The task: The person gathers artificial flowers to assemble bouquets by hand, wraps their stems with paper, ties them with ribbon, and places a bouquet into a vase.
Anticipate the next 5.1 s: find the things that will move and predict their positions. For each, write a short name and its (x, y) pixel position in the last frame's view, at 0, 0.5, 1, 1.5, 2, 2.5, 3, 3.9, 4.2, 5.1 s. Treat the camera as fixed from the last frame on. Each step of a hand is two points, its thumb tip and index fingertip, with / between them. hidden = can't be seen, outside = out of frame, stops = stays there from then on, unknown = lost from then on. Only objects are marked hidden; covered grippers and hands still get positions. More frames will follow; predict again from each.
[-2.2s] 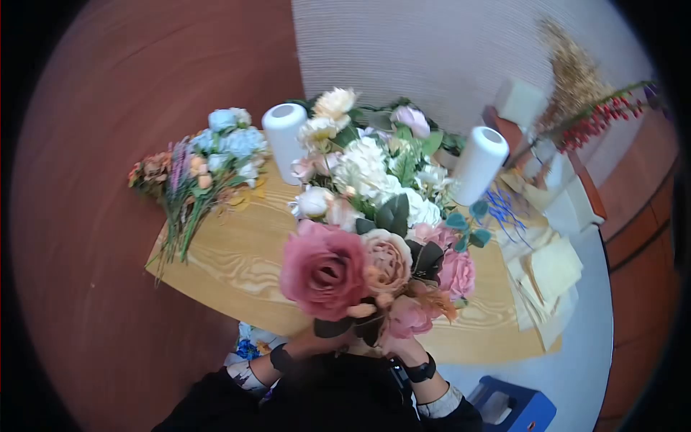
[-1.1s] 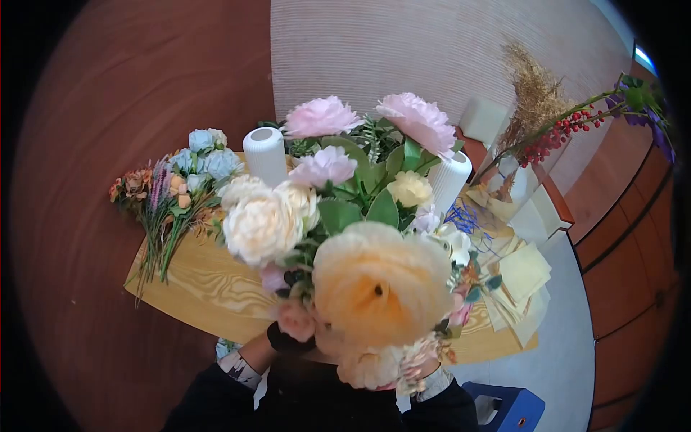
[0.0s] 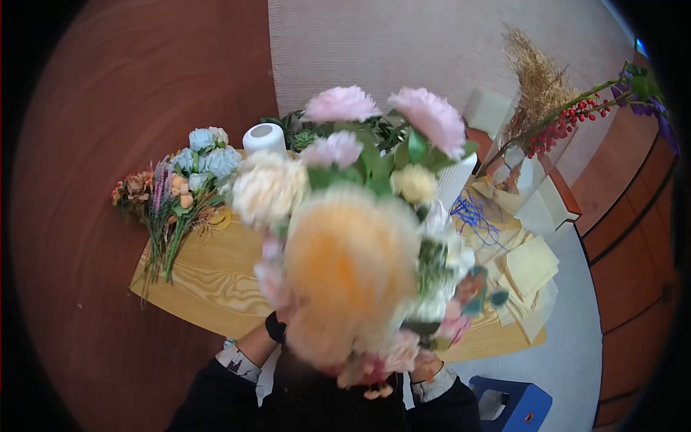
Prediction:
pastel pink and cream bouquet: (356, 227) (388, 204) (374, 247) (395, 238) (411, 189) (423, 206) (412, 249) (430, 196) (417, 188) (411, 223)
dusty pink rose bunch: (416, 346) (420, 306) (406, 331) (392, 354) (472, 236) (389, 296) (383, 284) (372, 260) (369, 244) (331, 270)
white rose, daisy and fern bunch: hidden hidden hidden hidden hidden hidden hidden (451, 229) (441, 200) (409, 234)
left hand: (347, 320)/(357, 298) (350, 325)/(345, 318) (363, 299)/(364, 275) (355, 312)/(360, 291) (372, 311)/(355, 317) (367, 303)/(366, 304) (320, 303)/(326, 290) (358, 318)/(352, 298) (346, 312)/(346, 296) (320, 314)/(326, 298)
right hand: (376, 314)/(359, 296) (378, 247)/(359, 233) (399, 279)/(379, 265) (406, 294)/(388, 279) (375, 264)/(375, 267) (416, 344)/(404, 335) (415, 314)/(409, 302) (396, 269)/(394, 264) (382, 283)/(379, 279) (414, 308)/(379, 296)

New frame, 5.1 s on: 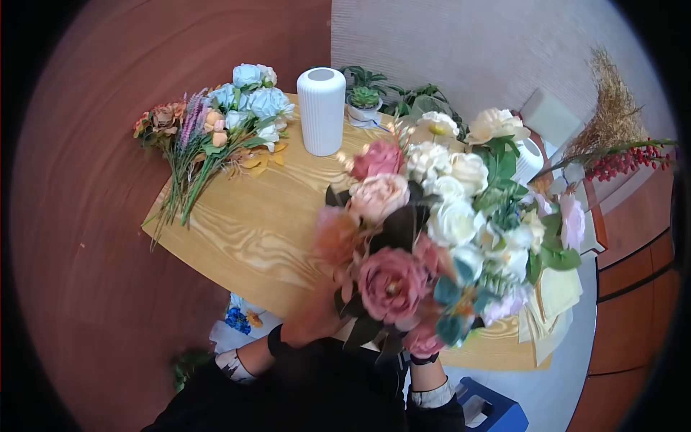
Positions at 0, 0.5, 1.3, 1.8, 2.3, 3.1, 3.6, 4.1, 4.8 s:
pastel pink and cream bouquet: (475, 216) (469, 214) (464, 205) (516, 225) (466, 208) (486, 211) (425, 240) (412, 230) (417, 271)
dusty pink rose bunch: (389, 254) (316, 191) (271, 177) (178, 207) (188, 136) (215, 146) stops
white rose, daisy and fern bunch: (470, 227) (437, 216) (463, 194) (544, 210) (477, 224) (430, 226) (334, 257) (337, 272) hidden
left hand: (360, 298)/(373, 282) (360, 267)/(362, 264) (289, 231)/(297, 224) (229, 238)/(237, 231) (191, 180)/(183, 161) (340, 265)/(344, 229) (363, 280)/(375, 256) (397, 264)/(402, 239) (341, 261)/(348, 241)
right hand: (448, 304)/(417, 283) (406, 277)/(394, 254) (432, 258)/(416, 256) (480, 249)/(465, 237) (425, 277)/(423, 275) (437, 288)/(436, 274) (432, 299)/(426, 282) (436, 306)/(424, 288) (444, 335)/(426, 320)

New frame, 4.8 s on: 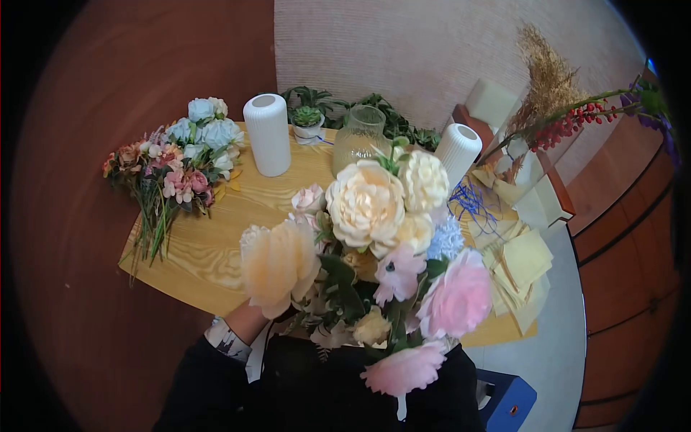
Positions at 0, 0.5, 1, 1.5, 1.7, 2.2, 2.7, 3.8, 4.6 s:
pastel pink and cream bouquet: (373, 265) (376, 261) (418, 169) (434, 172) (443, 184) (446, 173) (459, 184) (490, 200) (449, 191)
white rose, daisy and fern bunch: hidden hidden (380, 195) (391, 164) (375, 169) (390, 162) (415, 146) (433, 142) (397, 155)
left hand: (301, 267)/(305, 249) (315, 258)/(325, 246) (362, 265)/(375, 257) (355, 274)/(361, 282) (351, 264)/(359, 262) (351, 277)/(349, 252) (362, 278)/(364, 282) (367, 264)/(363, 260) (345, 284)/(338, 282)
right hand: (412, 320)/(391, 309) (424, 331)/(400, 325) (375, 240)/(354, 246) (365, 235)/(375, 256) (362, 252)/(347, 248) (359, 240)/(358, 262) (380, 211)/(378, 244) (396, 201)/(394, 221) (390, 217)/(381, 218)

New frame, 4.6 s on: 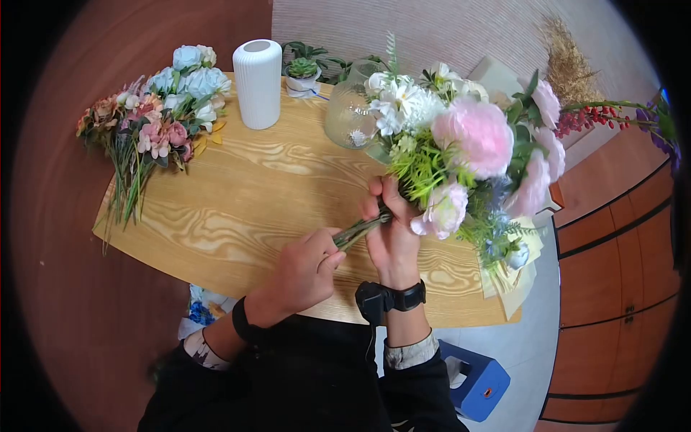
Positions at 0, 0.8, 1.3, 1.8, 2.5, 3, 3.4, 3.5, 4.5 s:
pastel pink and cream bouquet: (464, 162) (465, 146) (438, 159) (412, 186) (483, 153) (489, 157) (495, 165) (494, 167) (396, 220)
white rose, daisy and fern bunch: (410, 113) (390, 97) (391, 133) (333, 231) (550, 206) (558, 193) (552, 196) (549, 192) (319, 289)
left hand: (335, 255)/(329, 253) (359, 270)/(358, 280) (360, 269)/(363, 249) (301, 268)/(331, 240) (359, 217)/(371, 199) (363, 269)/(362, 255) (354, 257)/(357, 246) (360, 254)/(360, 240) (341, 276)/(343, 254)
right hand: (396, 183)/(384, 183) (383, 234)/(360, 189) (415, 262)/(373, 211) (409, 318)/(354, 270) (460, 249)/(407, 254) (410, 266)/(375, 202) (408, 251)/(370, 198) (406, 244)/(374, 212) (383, 182)/(371, 190)

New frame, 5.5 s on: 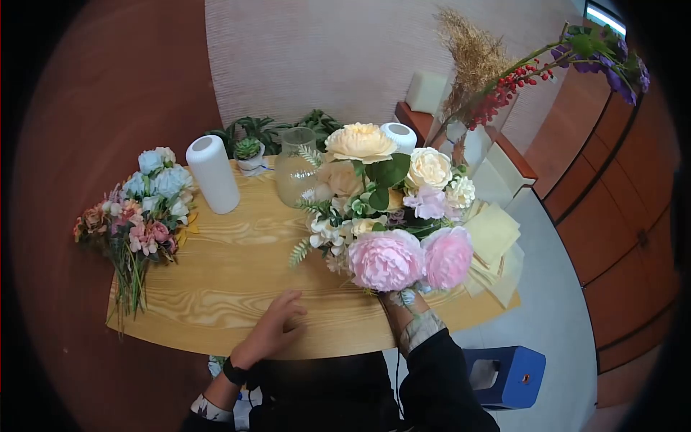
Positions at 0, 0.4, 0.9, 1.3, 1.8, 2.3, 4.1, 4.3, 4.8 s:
pastel pink and cream bouquet: (389, 211) (402, 189) (408, 162) (405, 157) (398, 153) (388, 157) (366, 172) (361, 194) (371, 161)
white rose, daisy and fern bunch: (335, 227) (349, 200) (365, 177) (368, 168) (366, 169) (394, 178) (393, 205) (386, 261) (381, 158)
right hand: (364, 232)/(359, 238) (368, 226)/(365, 232) (371, 219)/(369, 226) (365, 216)/(365, 223) (360, 211)/(365, 216) (352, 224)/(367, 227) (343, 256)/(323, 254) (362, 264)/(349, 270) (324, 235)/(319, 257)

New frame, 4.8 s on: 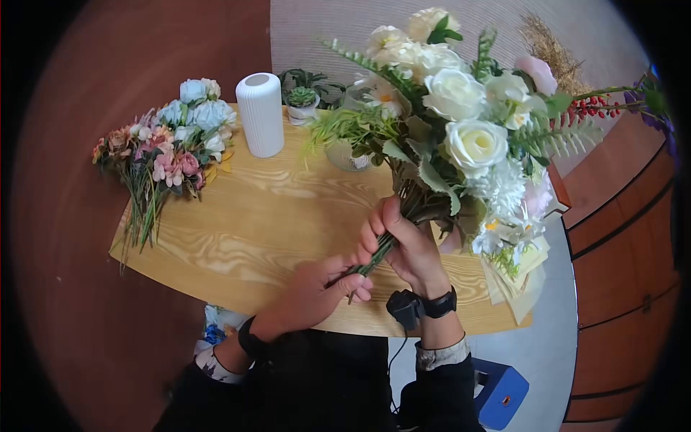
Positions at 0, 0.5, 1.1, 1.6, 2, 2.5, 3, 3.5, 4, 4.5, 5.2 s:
pastel pink and cream bouquet: (459, 140) (443, 148) (439, 140) (451, 141) (469, 155) (457, 158) (452, 159) (464, 160) (476, 167) (447, 164) (459, 182)
white rose, daisy and fern bunch: (470, 140) (480, 161) (402, 142) (349, 189) (267, 153) (269, 154) (326, 226) (296, 234) (100, 207) (278, 143) (378, 160)
left hand: (364, 281)/(368, 277) (352, 269)/(353, 253) (341, 260)/(345, 263) (337, 263)/(339, 244) (317, 252)/(314, 260) (322, 255)/(324, 240) (299, 294)/(296, 261) (261, 278)/(266, 261) (222, 258)/(242, 269) (341, 232)/(346, 227) (352, 233)/(356, 230)
right hand: (395, 205)/(379, 228) (366, 237)/(345, 199) (376, 232)/(359, 202) (397, 232)/(383, 210) (371, 209)/(350, 186) (350, 233)/(334, 199) (350, 237)/(346, 228) (370, 224)/(364, 219) (414, 191)/(404, 191) (366, 208)/(353, 195) (359, 244)/(356, 230)

